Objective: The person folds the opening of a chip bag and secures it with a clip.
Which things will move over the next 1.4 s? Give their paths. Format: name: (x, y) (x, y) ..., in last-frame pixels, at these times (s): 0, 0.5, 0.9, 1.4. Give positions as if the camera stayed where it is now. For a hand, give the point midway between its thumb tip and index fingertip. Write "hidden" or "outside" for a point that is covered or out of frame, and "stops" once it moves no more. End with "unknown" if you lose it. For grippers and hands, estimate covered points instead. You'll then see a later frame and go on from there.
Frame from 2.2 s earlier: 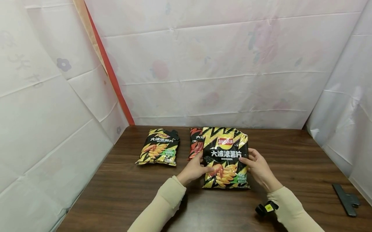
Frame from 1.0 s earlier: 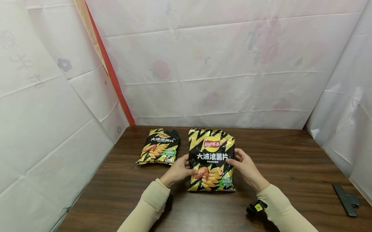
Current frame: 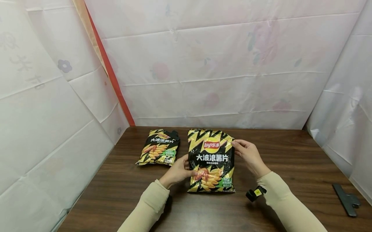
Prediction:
left hand: (193, 164) (193, 164) (189, 163) (185, 141)

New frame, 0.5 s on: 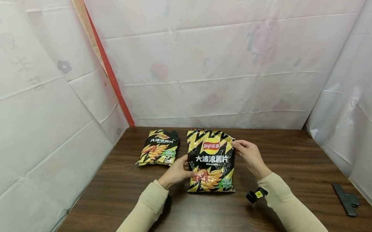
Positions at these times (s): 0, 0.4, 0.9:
left hand: (193, 164) (188, 164) (184, 142)

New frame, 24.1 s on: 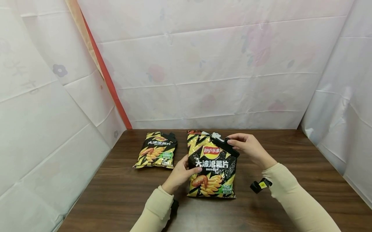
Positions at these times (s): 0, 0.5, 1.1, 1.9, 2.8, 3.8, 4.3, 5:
yellow and black Lay's chip bag: (212, 167) (212, 167) (212, 167) (212, 167) (218, 166) (236, 161) (243, 159) (249, 155)
large black bag clip: (227, 146) (227, 146) (226, 146) (226, 145) (231, 145) (249, 141) (255, 139) (261, 135)
left hand: (195, 161) (195, 161) (195, 161) (195, 160) (200, 161) (212, 167) (218, 166) (227, 166)
right hand: (223, 140) (225, 138) (230, 144) (222, 166) (227, 164) (246, 159) (252, 156) (259, 152)

